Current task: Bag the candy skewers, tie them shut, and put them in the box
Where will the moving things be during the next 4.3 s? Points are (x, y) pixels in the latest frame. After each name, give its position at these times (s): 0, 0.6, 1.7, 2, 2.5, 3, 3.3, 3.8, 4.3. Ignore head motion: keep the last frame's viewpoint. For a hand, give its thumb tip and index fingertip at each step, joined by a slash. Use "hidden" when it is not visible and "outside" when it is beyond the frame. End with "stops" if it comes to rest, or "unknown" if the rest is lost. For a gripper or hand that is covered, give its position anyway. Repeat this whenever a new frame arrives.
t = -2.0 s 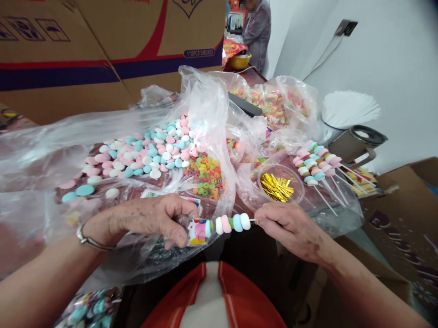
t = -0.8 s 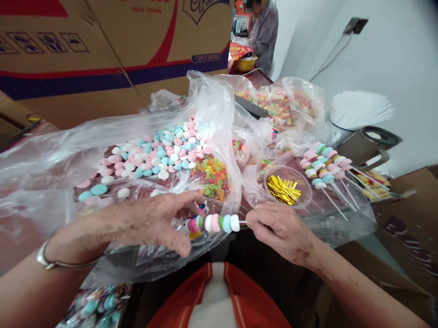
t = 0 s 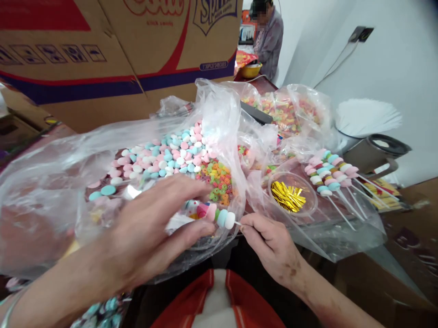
pastel marshmallow skewer with green jelly: (214, 214) (193, 214) (201, 208) (198, 207) (206, 203) (208, 205) (201, 208) stops
clear printed candy bag: (183, 208) (157, 193) (178, 191) (174, 183) (180, 188) (182, 193) (180, 186) (180, 189) (183, 193)
left hand: (202, 232)/(200, 202) (163, 171)/(169, 175) (191, 175)/(191, 185) (158, 163)/(182, 168) (182, 169)/(188, 176) (181, 176)/(190, 181) (174, 173)/(193, 176) (180, 170)/(187, 182) (196, 179)/(197, 194)
right hand: (244, 226)/(240, 237) (227, 233)/(224, 246) (221, 226)/(220, 236) (220, 231)/(220, 240) (233, 223)/(228, 231) (237, 220)/(232, 221) (225, 230)/(218, 237) (229, 228)/(223, 234) (224, 226)/(217, 234)

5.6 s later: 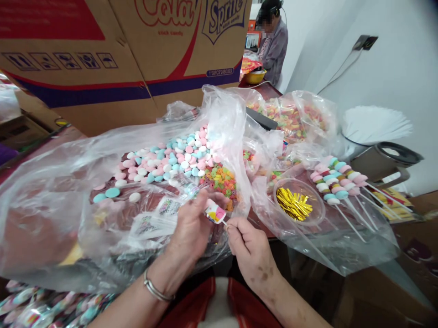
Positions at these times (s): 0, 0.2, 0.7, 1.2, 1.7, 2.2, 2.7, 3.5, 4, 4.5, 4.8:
pastel marshmallow skewer with green jelly: (211, 209) (204, 210) (205, 208) (206, 195) (206, 191) (216, 193) (190, 241) (222, 235) (222, 229) (223, 228) (237, 229)
clear printed candy bag: (204, 203) (197, 205) (198, 200) (202, 191) (204, 188) (213, 190) (189, 240) (222, 235) (220, 231) (222, 231) (236, 232)
left hand: (207, 186)/(212, 191) (190, 174)/(191, 179) (202, 177)/(202, 187) (224, 195)/(232, 206) (225, 197)/(233, 216) (241, 228)/(243, 235) (219, 236)/(223, 219) (220, 232)/(233, 235) (237, 214)/(231, 225) (236, 212)/(232, 221) (251, 211)/(247, 220)
right hand: (230, 227)/(225, 238) (230, 230)/(222, 236) (231, 231)/(225, 241) (228, 226)/(222, 237) (232, 222)/(221, 224) (225, 207)/(226, 220) (216, 233)/(216, 235) (254, 214)/(258, 232) (291, 202)/(290, 208) (293, 190)/(289, 195) (269, 195)/(265, 204)

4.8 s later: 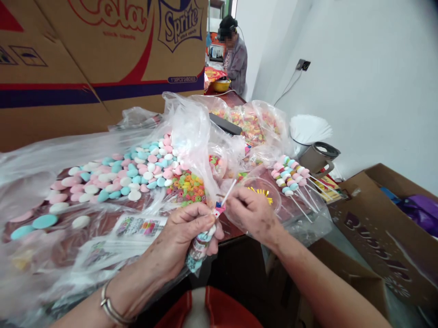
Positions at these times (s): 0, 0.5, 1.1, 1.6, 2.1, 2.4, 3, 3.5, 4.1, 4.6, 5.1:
pastel marshmallow skewer with green jelly: (203, 238) (201, 238) (191, 247) (177, 266) (191, 206) (174, 191) (116, 233) hidden hidden hidden hidden
clear printed candy bag: (202, 241) (200, 240) (190, 249) (175, 267) (191, 206) (174, 185) (115, 230) hidden hidden hidden hidden
gold twist tie: hidden (205, 211) (206, 217) (204, 203) (202, 189) (180, 217) (120, 271) hidden hidden hidden hidden
clear printed candy bag: (142, 227) (142, 227) (142, 227) (142, 227) (142, 227) (142, 227) (142, 227) (142, 227) (142, 227) (142, 227) (125, 250)
left hand: (216, 217)/(213, 226) (214, 215)/(208, 218) (216, 226)/(210, 228) (202, 262)/(210, 263) (201, 222)/(201, 210) (125, 186)/(167, 187) (122, 226)/(121, 220) unknown
right hand: (233, 199)/(232, 207) (218, 215)/(221, 229) (213, 232)/(211, 232) (207, 250)/(204, 249) (206, 195)/(205, 204) (188, 208)/(186, 219) (135, 264)/(138, 276) (193, 233)/(193, 238) (183, 248)/(184, 255) (185, 244)/(183, 256) (189, 244)/(186, 255)

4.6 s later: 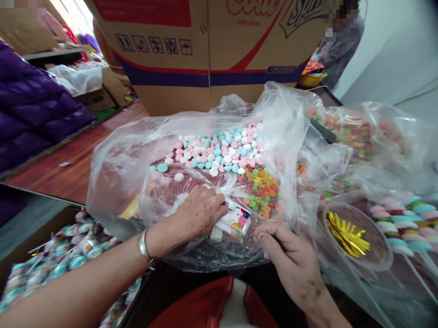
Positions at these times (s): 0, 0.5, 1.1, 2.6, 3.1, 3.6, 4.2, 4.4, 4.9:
clear printed candy bag: (231, 215) (231, 214) (241, 212) (274, 218) (265, 208) (260, 210) (251, 203) (247, 204) (252, 212)
pastel marshmallow skewer with yellow jelly: hidden hidden hidden (427, 226) (423, 223) (335, 224) (321, 223) (325, 227) (310, 229)
left hand: (225, 209)/(218, 209) (224, 206)/(218, 210) (248, 212)/(244, 197) (258, 220)/(265, 222) (256, 212)/(260, 218) (255, 208)/(254, 215) (246, 202)/(247, 207) (244, 203)/(246, 207) (248, 208)/(247, 216)
right hand: (262, 234)/(255, 242) (266, 237)/(259, 244) (267, 219)/(260, 221) (435, 256)/(426, 253) outside (398, 267)/(383, 255) (380, 261)/(367, 253) (389, 268)/(373, 257) (377, 266)/(359, 256)

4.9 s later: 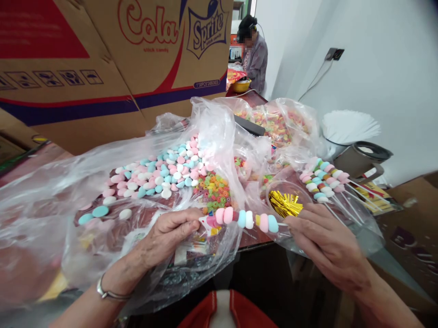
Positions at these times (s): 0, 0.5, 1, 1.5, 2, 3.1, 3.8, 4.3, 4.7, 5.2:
clear printed candy bag: (201, 226) (203, 234) (202, 242) (199, 239) (196, 243) hidden (176, 220) (176, 218) (177, 220) (180, 213)
pastel marshmallow skewer with yellow jelly: (250, 220) (245, 235) (240, 240) (238, 237) (229, 240) (222, 253) (204, 238) (203, 236) (204, 233) (200, 235)
left hand: (198, 223)/(203, 230) (203, 228)/(205, 234) (206, 236)/(202, 244) (204, 235)/(199, 244) (208, 253)/(212, 245) (226, 264)/(248, 234) (174, 196)/(184, 199) (177, 194)/(179, 204) (173, 193)/(177, 201) (177, 190)/(182, 203)
right hand: (295, 228)/(283, 226) (290, 232)/(279, 235) (280, 231)/(271, 238) (277, 232)/(274, 243) (269, 235)/(268, 250) (248, 260)/(243, 269) (235, 259)/(230, 271) (236, 258)/(227, 265) (234, 259)/(227, 268) (220, 267)/(218, 276)

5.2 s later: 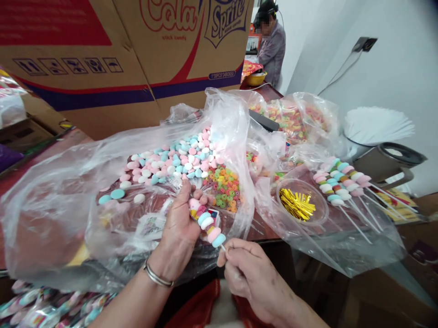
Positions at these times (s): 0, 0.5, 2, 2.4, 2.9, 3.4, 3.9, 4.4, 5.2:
clear printed candy bag: (190, 201) (192, 201) (193, 202) (198, 200) (206, 211) (206, 209) (199, 217) (183, 210) (185, 205)
pastel marshmallow skewer with yellow jelly: (208, 223) (216, 216) (211, 222) (209, 232) (214, 249) (214, 246) (207, 247) (204, 233) (210, 221)
left hand: (188, 179)/(192, 192) (196, 185)/(198, 191) (192, 183)/(197, 192) (202, 188)/(208, 197) (212, 196)/(219, 205) (214, 198)/(221, 202) (204, 202)/(209, 209) (189, 195)/(192, 202) (191, 193)/(197, 204)
right hand: (226, 256)/(224, 264) (242, 240)/(235, 248) (237, 251)/(227, 255) (217, 276)/(222, 287) (222, 232)/(219, 231) (215, 227)/(219, 234) (218, 252)/(217, 257) (230, 263)/(229, 275) (233, 243)/(231, 259)

